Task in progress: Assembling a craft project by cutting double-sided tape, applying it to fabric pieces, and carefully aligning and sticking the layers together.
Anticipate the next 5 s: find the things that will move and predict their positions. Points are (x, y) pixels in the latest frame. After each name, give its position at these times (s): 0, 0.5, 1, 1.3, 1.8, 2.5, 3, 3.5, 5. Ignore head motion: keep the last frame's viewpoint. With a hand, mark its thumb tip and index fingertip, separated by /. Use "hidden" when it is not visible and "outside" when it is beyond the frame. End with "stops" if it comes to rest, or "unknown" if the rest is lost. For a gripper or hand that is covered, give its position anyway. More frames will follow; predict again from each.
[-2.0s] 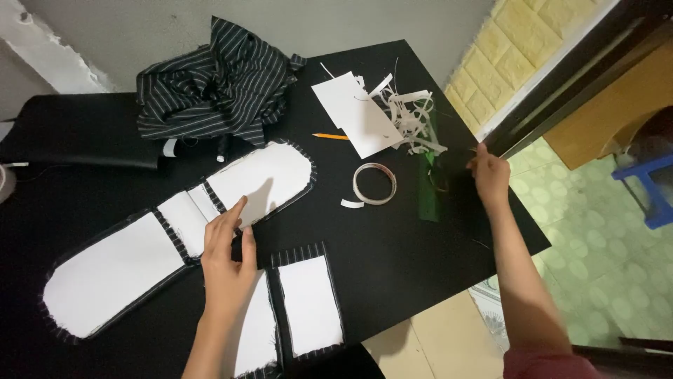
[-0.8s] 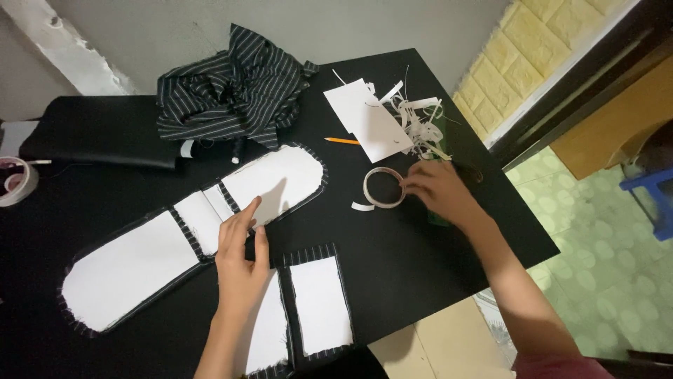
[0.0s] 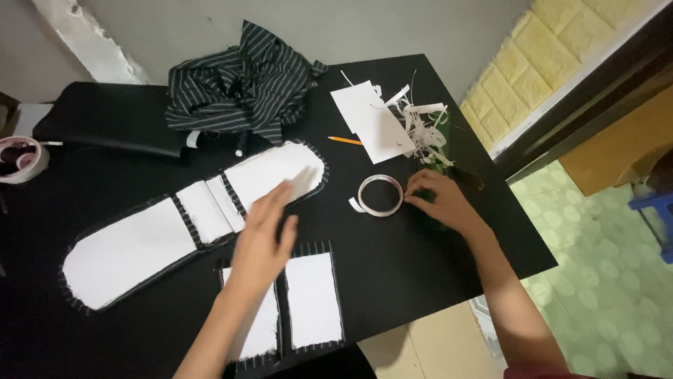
thin roll of double-sided tape: (381, 196) (396, 210) (379, 224) (356, 225) (361, 229) (350, 233) (353, 238) (355, 243) (393, 245)
scissors with brown handles: (454, 172) (454, 172) (454, 172) (454, 172) (460, 188) (473, 245) (414, 275) (411, 275) (478, 265)
left hand: (293, 219)/(292, 189) (390, 220)/(398, 218) (373, 235)/(376, 226) (353, 238)/(359, 231) (360, 237)/(365, 223) (351, 229)/(361, 217) (366, 232)/(372, 225) (368, 238)/(375, 231) (407, 261)/(413, 250)
right hand: (405, 199)/(407, 196) (415, 197)/(414, 192) (393, 217)/(390, 205) (470, 172)/(477, 164) (462, 208)/(477, 202) (459, 255)/(467, 276) (414, 297)/(425, 309) (414, 297)/(412, 287) (456, 293)/(502, 293)

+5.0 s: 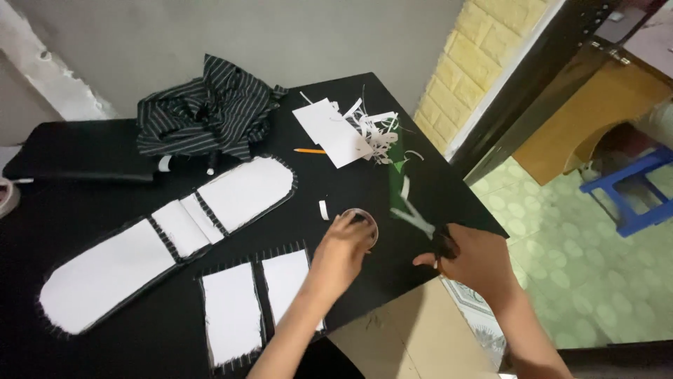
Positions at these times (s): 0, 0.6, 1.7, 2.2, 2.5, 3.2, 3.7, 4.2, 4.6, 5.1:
scissors with brown handles: (431, 232) (395, 244) (397, 212) stops
short strip of white tape: hidden (331, 229) (332, 333) (376, 232) (354, 229) (306, 211) (306, 180) (288, 183) (277, 179) (276, 244)
long rounded white panel with striped fabric edging: (178, 230) (178, 230) (178, 230) (178, 230) (178, 230) (178, 230) (178, 230) (180, 229) (205, 208) (203, 217)
rectangular white panel with striped fabric edging: (291, 290) (291, 290) (291, 290) (291, 290) (291, 290) (291, 290) (284, 273) (292, 276) (260, 263) (233, 281)
left hand: (372, 239)/(376, 229) (324, 236)/(340, 234) outside/(326, 330) (257, 260)/(252, 231) (274, 254)/(269, 247) (269, 267)/(263, 251) (187, 262)/(183, 239) (169, 271)/(169, 252) (184, 227)/(183, 230) (192, 247)/(199, 235)
right hand: (418, 261)/(456, 254) (386, 271)/(422, 259) (323, 336)/(332, 339) (391, 246)/(377, 253) (367, 246)/(361, 236) (298, 252)/(314, 215) (302, 218)/(314, 185) (282, 229)/(296, 186) (247, 231)/(281, 179) (260, 321)/(271, 251)

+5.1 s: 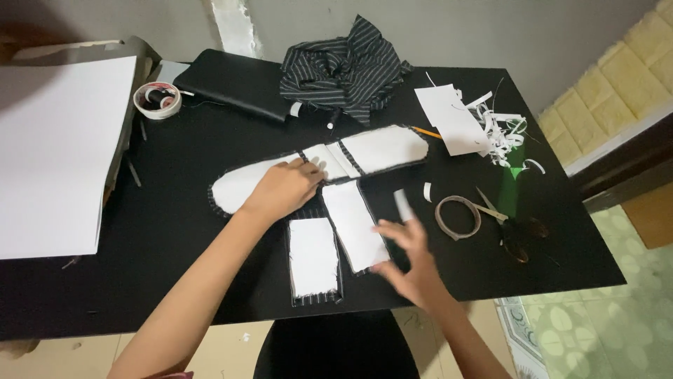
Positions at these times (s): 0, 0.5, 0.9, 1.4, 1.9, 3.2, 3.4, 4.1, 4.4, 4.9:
short strip of white tape: (403, 205) (369, 240) (419, 202) (358, 175) stops
rectangular white panel with striped fabric edging: (354, 225) (357, 233) (380, 237) (373, 223) (376, 226) stops
left hand: (315, 187)/(321, 178) (319, 197)/(322, 176) (355, 202)/(352, 195) (343, 181)/(349, 178) (344, 184)/(351, 182) (340, 190)/(351, 185) (340, 189)/(352, 184) (340, 187)/(352, 182) (339, 190)/(349, 185) (335, 197)/(345, 191)
right hand: (368, 269)/(397, 210) (370, 288)/(370, 250) (425, 229)/(422, 218) (370, 177)/(364, 176) (381, 173)/(366, 181) (372, 180)/(359, 185) (376, 178)/(362, 183) (377, 178)/(362, 181) (379, 175)/(365, 183) (376, 175)/(363, 187)

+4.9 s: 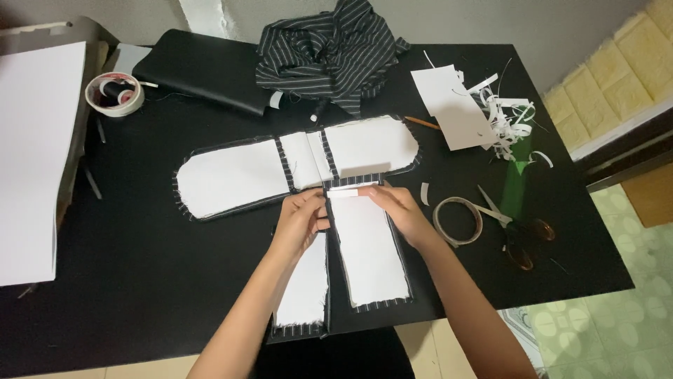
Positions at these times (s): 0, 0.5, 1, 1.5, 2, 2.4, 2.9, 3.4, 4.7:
rectangular white panel with striped fabric edging: (368, 245) (366, 242) (365, 239) (364, 239) (363, 238) (362, 223) (367, 244) stops
left hand: (322, 205)/(333, 198) (326, 199)/(338, 189) (327, 196)/(336, 189) (334, 192)/(337, 188) (330, 195)/(330, 191) (325, 192)/(325, 185) (335, 205)/(333, 201) (337, 209)/(334, 205) (343, 201)/(346, 199)
right hand: (366, 189)/(351, 203) (369, 192)/(351, 191) (370, 191)/(353, 188) (365, 192)/(351, 187) (364, 196)/(353, 190) (383, 177)/(375, 177) (375, 188)/(376, 192) (370, 193)/(371, 198) (363, 197)/(363, 188)

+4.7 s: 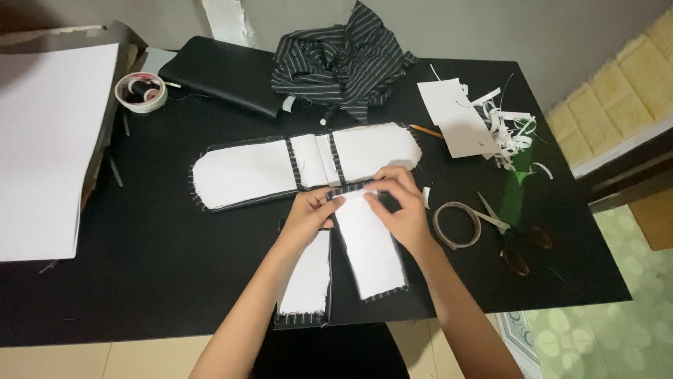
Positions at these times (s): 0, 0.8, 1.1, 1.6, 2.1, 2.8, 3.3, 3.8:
short strip of white tape: (351, 196) hidden hidden hidden (352, 199) (350, 205) (335, 219) (356, 198)
right hand: (365, 194)/(366, 185) (350, 206)/(356, 203) (351, 202)/(352, 200) (357, 207)/(361, 207) (360, 201)/(361, 200) (356, 209)/(355, 220) (344, 225)/(348, 238) (369, 198)/(371, 198)

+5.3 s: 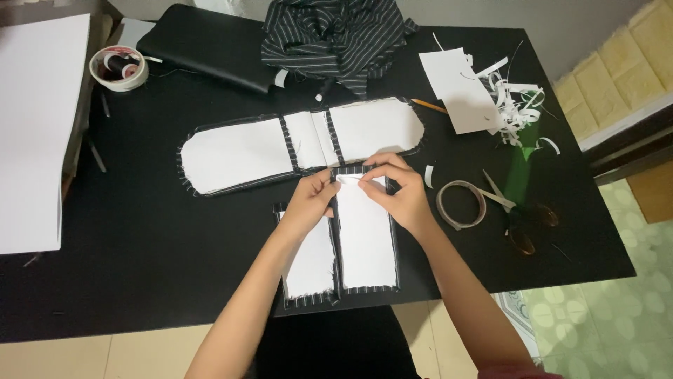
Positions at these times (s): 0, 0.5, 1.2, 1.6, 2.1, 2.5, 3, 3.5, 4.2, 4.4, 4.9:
rectangular white panel with striped fabric edging: (366, 231) (366, 232) (365, 232) (366, 233) (367, 234) (366, 229) (370, 235) (368, 236) (379, 222) (373, 239) (373, 239)
left hand: (337, 186)/(345, 189) (338, 187)/(347, 190) (336, 188)/(344, 191) (343, 186)/(342, 196) (341, 185)/(340, 198) (338, 182)/(338, 196) (351, 189)/(353, 190) (344, 188)/(348, 190) (267, 168)/(278, 162) (254, 197)/(260, 183) (254, 200)/(258, 182)
right hand: (361, 185)/(362, 181) (362, 184)/(362, 182) (362, 184)/(362, 182) (362, 184)/(363, 183) (365, 185)/(364, 183) (365, 179)/(368, 179) (361, 191)/(365, 174) (365, 190)/(365, 174) (387, 170)/(385, 169) (397, 162)/(391, 164) (480, 232)/(471, 220)

